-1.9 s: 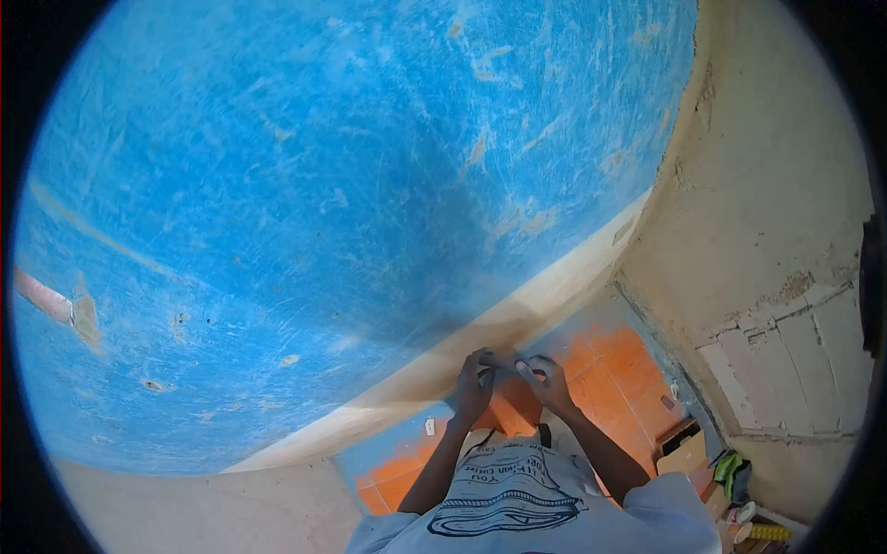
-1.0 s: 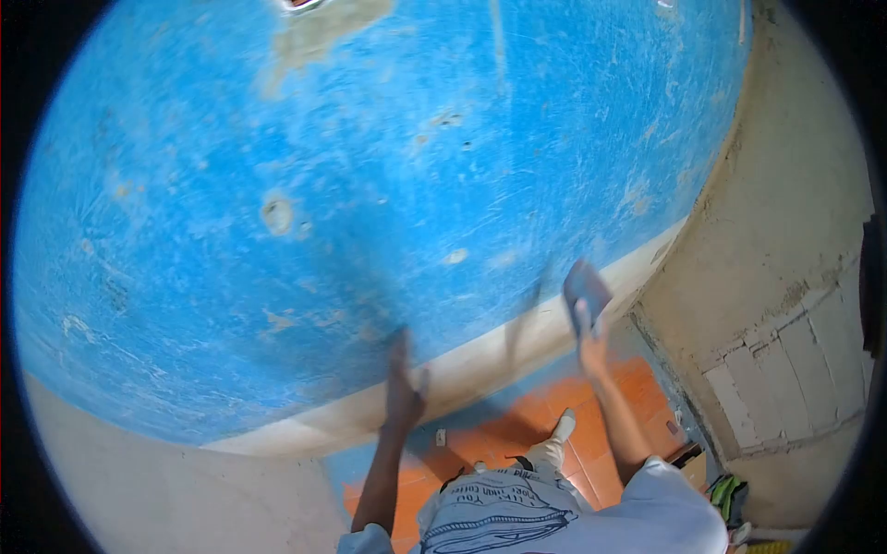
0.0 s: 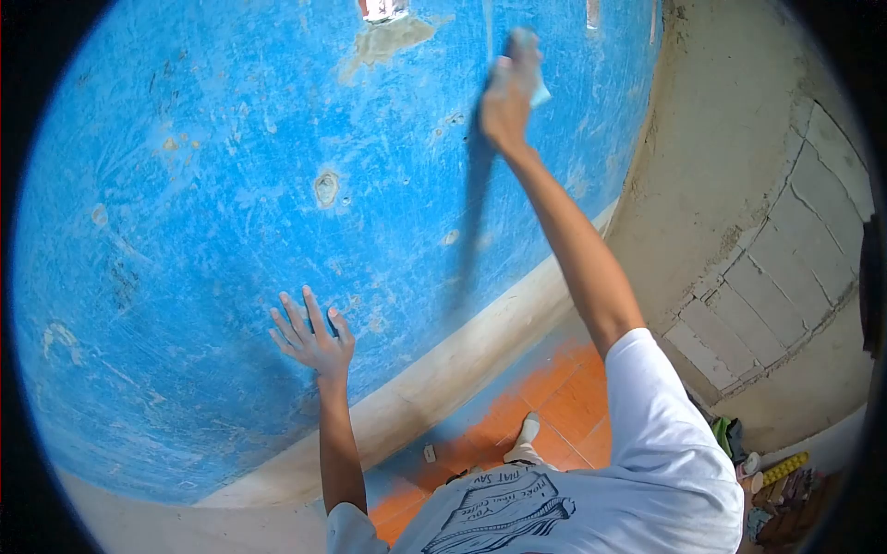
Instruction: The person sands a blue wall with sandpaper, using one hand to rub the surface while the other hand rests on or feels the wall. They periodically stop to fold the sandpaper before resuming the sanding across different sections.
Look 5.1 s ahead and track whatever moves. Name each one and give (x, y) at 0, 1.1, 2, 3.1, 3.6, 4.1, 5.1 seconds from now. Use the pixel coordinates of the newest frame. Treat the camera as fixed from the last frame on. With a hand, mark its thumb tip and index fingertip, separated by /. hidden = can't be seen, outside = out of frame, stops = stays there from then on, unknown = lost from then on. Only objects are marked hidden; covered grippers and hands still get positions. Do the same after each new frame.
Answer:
folded sheet of sandpaper: (527, 76) (533, 168) (491, 170) (533, 171) (531, 159) (507, 169) (525, 189)
right hand: (494, 68)/(521, 38) (512, 154)/(533, 144) (465, 188)/(479, 156) (509, 154)/(528, 139) (506, 157)/(524, 137) (455, 194)/(466, 163) (501, 170)/(514, 154)

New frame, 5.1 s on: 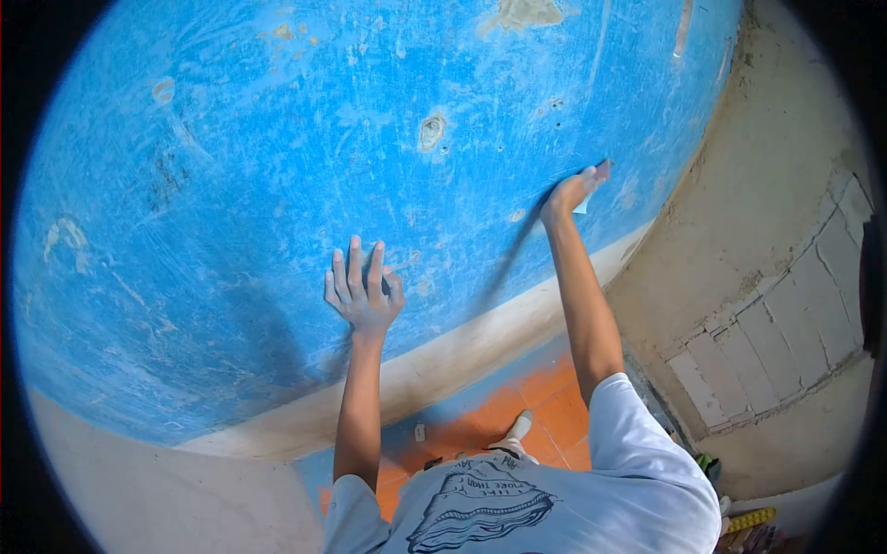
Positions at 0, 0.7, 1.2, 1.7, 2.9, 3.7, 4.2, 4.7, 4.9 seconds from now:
folded sheet of sandpaper: (592, 187) (515, 198) (466, 225) (456, 235) (524, 166) (520, 198) (503, 198) (540, 184) (557, 184)
right hand: (574, 164)/(587, 152) (488, 215)/(512, 183) (471, 226)/(492, 189) (462, 242)/(459, 208) (494, 191)/(497, 149) (485, 211)/(497, 178) (481, 218)/(484, 183) (512, 208)/(515, 179) (526, 188)/(556, 164)

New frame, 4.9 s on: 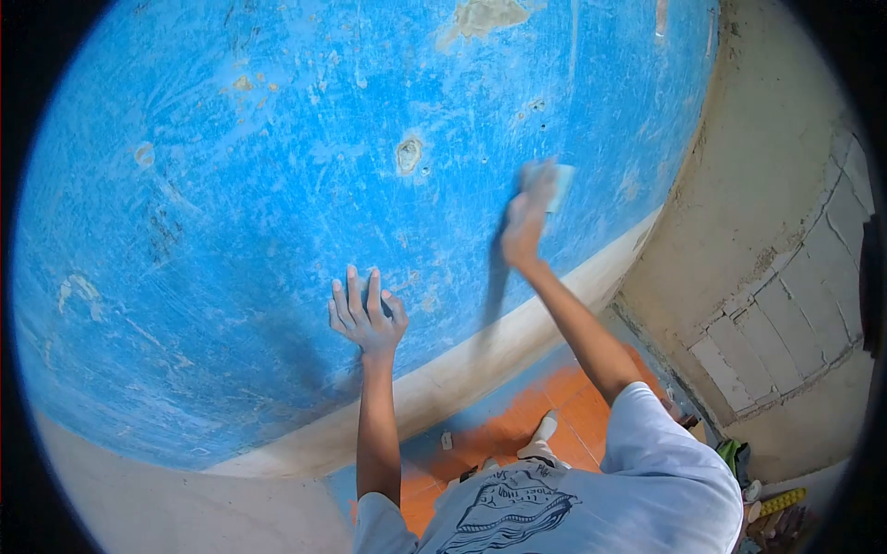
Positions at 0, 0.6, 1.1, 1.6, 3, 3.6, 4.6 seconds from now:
folded sheet of sandpaper: (549, 187) (530, 187) (568, 193) (556, 188) (460, 246) (478, 269) (513, 245)
left hand: (383, 291)/(374, 271) (385, 291)/(376, 272) (384, 292)/(376, 272) (385, 291)/(376, 273) (382, 291)/(375, 273) (388, 291)/(374, 268) (467, 289)/(422, 278)
right hand: (518, 196)/(547, 166) (488, 220)/(496, 185) (548, 176)/(564, 162) (523, 184)/(545, 159) (445, 288)/(428, 260) (468, 302)/(448, 279) (495, 268)/(497, 239)

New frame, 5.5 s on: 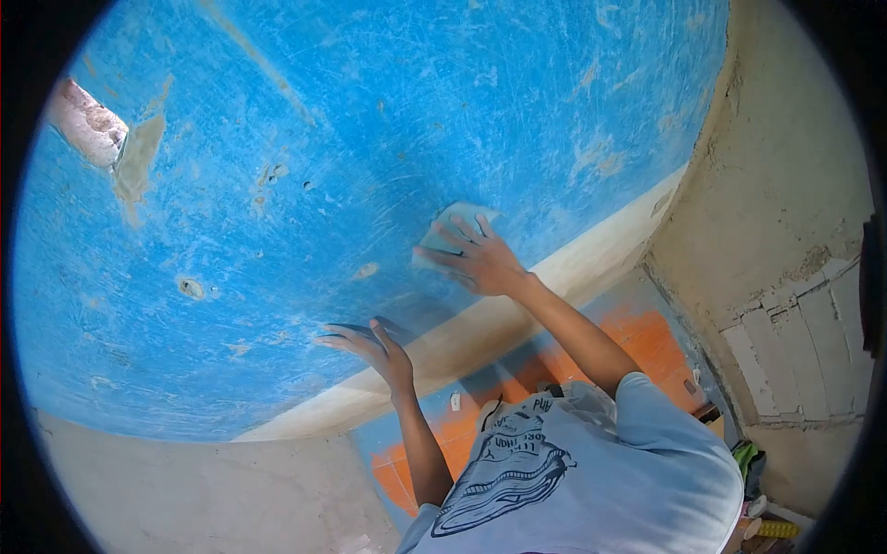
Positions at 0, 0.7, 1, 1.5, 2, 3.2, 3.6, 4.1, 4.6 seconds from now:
folded sheet of sandpaper: (455, 235) (578, 168) (535, 178) (541, 153) (452, 221) (344, 327) (365, 371) (404, 377) (346, 401)
right hand: (451, 260)/(441, 231) (527, 179)/(548, 152) (501, 210)/(506, 179) (495, 174)/(522, 137) (419, 251)/(444, 209) (339, 356)/(332, 330) (373, 378)/(370, 368) (420, 364)/(414, 351) (467, 291)/(453, 279)

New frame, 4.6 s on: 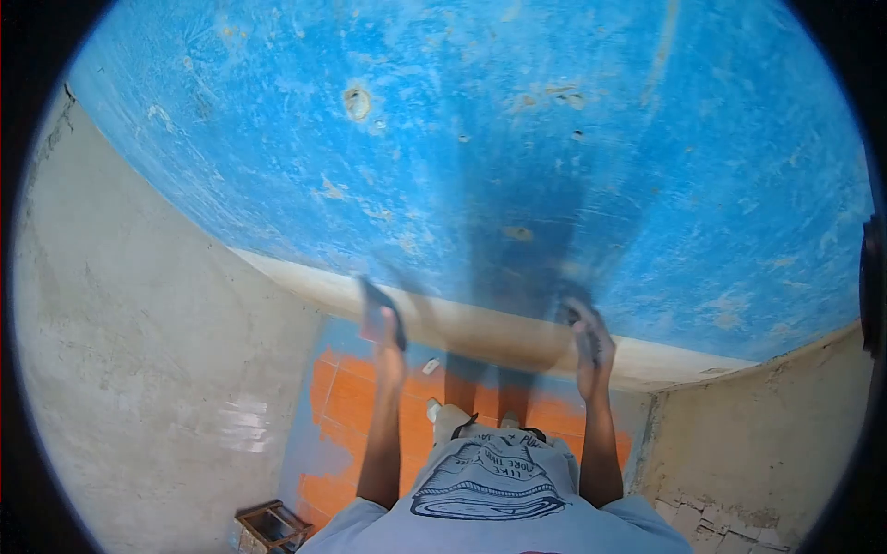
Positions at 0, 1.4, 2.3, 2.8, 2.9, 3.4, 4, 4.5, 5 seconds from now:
folded sheet of sandpaper: (381, 312) (355, 203) (368, 200) (402, 210) (313, 194) (392, 202) (359, 209) (448, 258) (392, 247)
left hand: (387, 310)/(392, 309) (385, 183)/(337, 187) (411, 197)/(373, 185) (445, 217)/(398, 194) (344, 183)/(312, 179) (437, 215)/(385, 192) (396, 205)/(351, 194) (482, 266)/(442, 245) (427, 251)/(392, 232)
right hand: (579, 324)/(572, 302) (623, 309)/(666, 291) (628, 318)/(660, 298) (625, 324)/(658, 302) (617, 325)/(656, 305) (612, 317)/(656, 304) unknown

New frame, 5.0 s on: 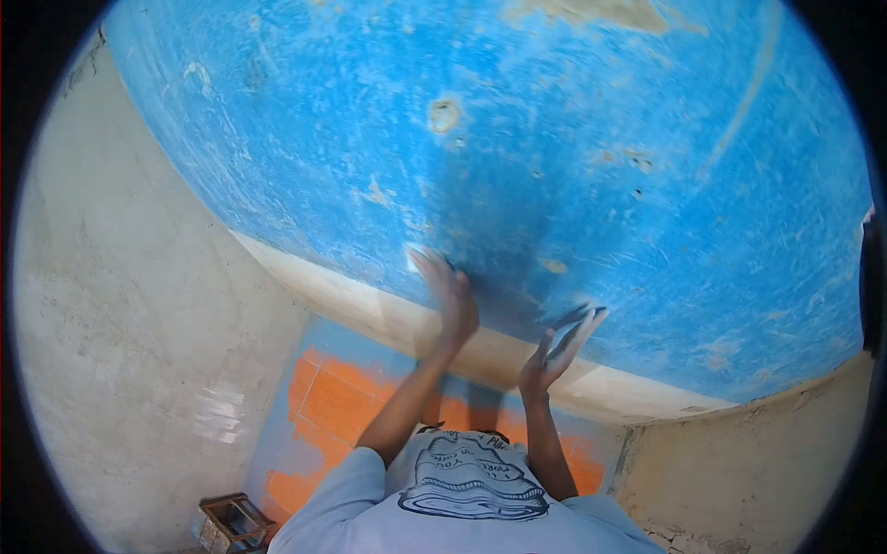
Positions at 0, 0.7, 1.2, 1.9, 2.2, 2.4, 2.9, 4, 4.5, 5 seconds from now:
folded sheet of sandpaper: (424, 260) (398, 269) (327, 239) (350, 258) (283, 232) (349, 262) (318, 247) (332, 251) (428, 298) (466, 309)
left hand: (459, 270)/(425, 246) (421, 278)/(395, 256) (338, 234)/(322, 232) (365, 258)/(344, 249) (288, 224)/(293, 221) (356, 257)/(337, 252) (312, 241)/(323, 238) (343, 246)/(341, 247) (430, 289)/(415, 285) (484, 309)/(459, 301)
right hand: (554, 328)/(597, 311) (465, 295)/(514, 284) unknown

